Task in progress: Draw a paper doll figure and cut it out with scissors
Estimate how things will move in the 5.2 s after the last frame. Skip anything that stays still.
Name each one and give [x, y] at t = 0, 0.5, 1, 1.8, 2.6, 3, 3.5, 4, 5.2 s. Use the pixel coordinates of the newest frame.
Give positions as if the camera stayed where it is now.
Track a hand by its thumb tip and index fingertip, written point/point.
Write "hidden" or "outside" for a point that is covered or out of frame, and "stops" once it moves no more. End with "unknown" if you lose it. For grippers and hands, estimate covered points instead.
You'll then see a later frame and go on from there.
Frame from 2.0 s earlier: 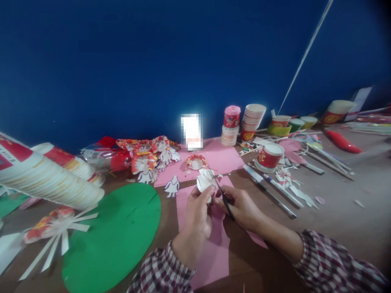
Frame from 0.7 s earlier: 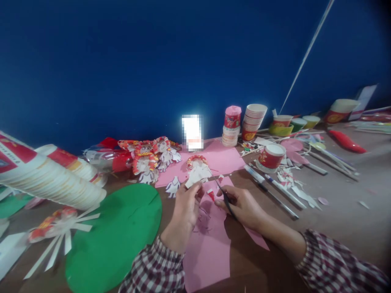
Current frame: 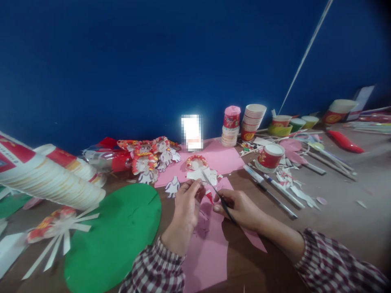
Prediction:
black-handled scissors: [221, 197] [221, 198] [221, 197] [221, 197] [221, 197] [222, 196] [231, 181] stops
white paper cup piece with doll drawing: [203, 176] [206, 176] [206, 177] [206, 177] [205, 178] [202, 177] [205, 178] [208, 180] [213, 183]
left hand: [202, 180]/[197, 183] [206, 182]/[200, 186] [208, 182]/[202, 186] [208, 182]/[203, 186] [206, 182]/[202, 186] [203, 181]/[198, 184] [205, 181]/[198, 186] [208, 182]/[201, 185] [214, 186]/[210, 183]
right hand: [214, 208]/[217, 206] [214, 209]/[217, 206] [214, 208]/[216, 206] [213, 208]/[217, 206] [215, 208]/[218, 207] [215, 208]/[217, 203] [220, 191]/[222, 183] [221, 191]/[222, 183] [222, 192]/[224, 188]

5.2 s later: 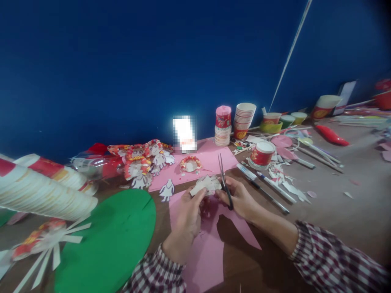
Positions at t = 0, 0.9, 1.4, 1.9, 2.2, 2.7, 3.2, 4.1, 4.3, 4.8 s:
black-handled scissors: [224, 182] [214, 196] [214, 195] [215, 192] [215, 190] [215, 189] [215, 189] [217, 190] [217, 191] [216, 195]
white paper cup piece with doll drawing: [206, 185] [195, 179] [197, 181] [200, 183] [202, 185] [203, 185] [203, 186] [201, 187] [201, 187] [199, 185]
left hand: [207, 187]/[204, 184] [196, 184]/[193, 182] [197, 185]/[195, 182] [205, 188]/[202, 184] [209, 189]/[208, 187] [210, 189]/[207, 188] [210, 190]/[207, 188] [209, 189]/[207, 188] [208, 189]/[206, 187] [205, 188]/[201, 191]
right hand: [214, 193]/[217, 189] [210, 206]/[211, 207] [209, 205]/[210, 205] [210, 203]/[212, 204] [211, 202]/[213, 203] [210, 201]/[212, 202] [210, 201]/[213, 202] [213, 201]/[214, 203] [213, 201]/[214, 204] [212, 207]/[219, 209]

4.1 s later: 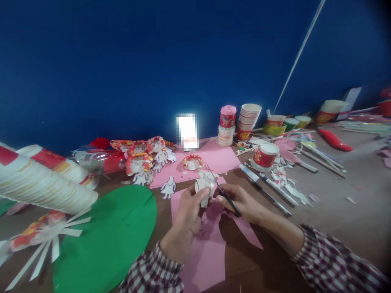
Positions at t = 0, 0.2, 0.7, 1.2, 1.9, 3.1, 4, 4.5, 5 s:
black-handled scissors: [220, 189] [220, 190] [219, 194] stops
left hand: [212, 188]/[210, 187] [212, 188]/[209, 186] [209, 186]/[204, 190] [208, 187]/[203, 190] [206, 188]/[202, 190] [207, 190]/[201, 194] [209, 192]/[203, 195] [208, 189]/[206, 191] [207, 187]/[205, 185]
right hand: [216, 200]/[216, 202] [217, 200]/[217, 203] [215, 206]/[222, 208] [215, 207]/[222, 210] [215, 209]/[220, 210] [215, 210]/[220, 212] [215, 210]/[223, 213] stops

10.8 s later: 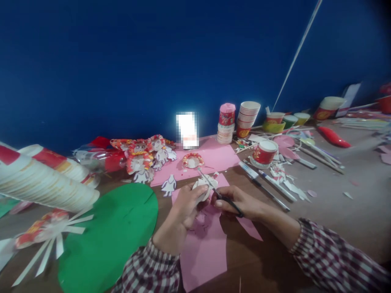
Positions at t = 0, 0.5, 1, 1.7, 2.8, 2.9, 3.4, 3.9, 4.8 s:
white paper cup piece with doll drawing: [205, 185] [206, 185] [207, 184] [206, 189] [209, 191] [210, 192] [211, 192] [211, 192] [210, 195]

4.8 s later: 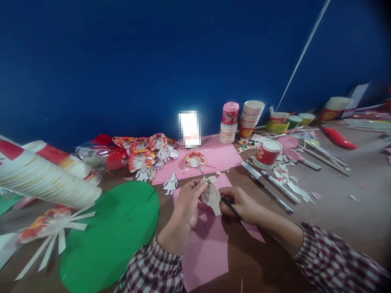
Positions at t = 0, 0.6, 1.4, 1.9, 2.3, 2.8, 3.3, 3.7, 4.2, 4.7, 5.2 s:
white paper cup piece with doll drawing: [212, 195] [215, 194] [217, 193] [217, 193] [219, 194] [219, 194] [221, 192] [224, 189] [224, 185] [223, 181] [217, 177]
right hand: [221, 209]/[221, 208] [219, 210]/[223, 208] [214, 211]/[219, 209] [221, 211]/[224, 210] [219, 211]/[221, 207] [214, 212]/[223, 208] [213, 210]/[222, 206] [214, 204]/[224, 205] stops

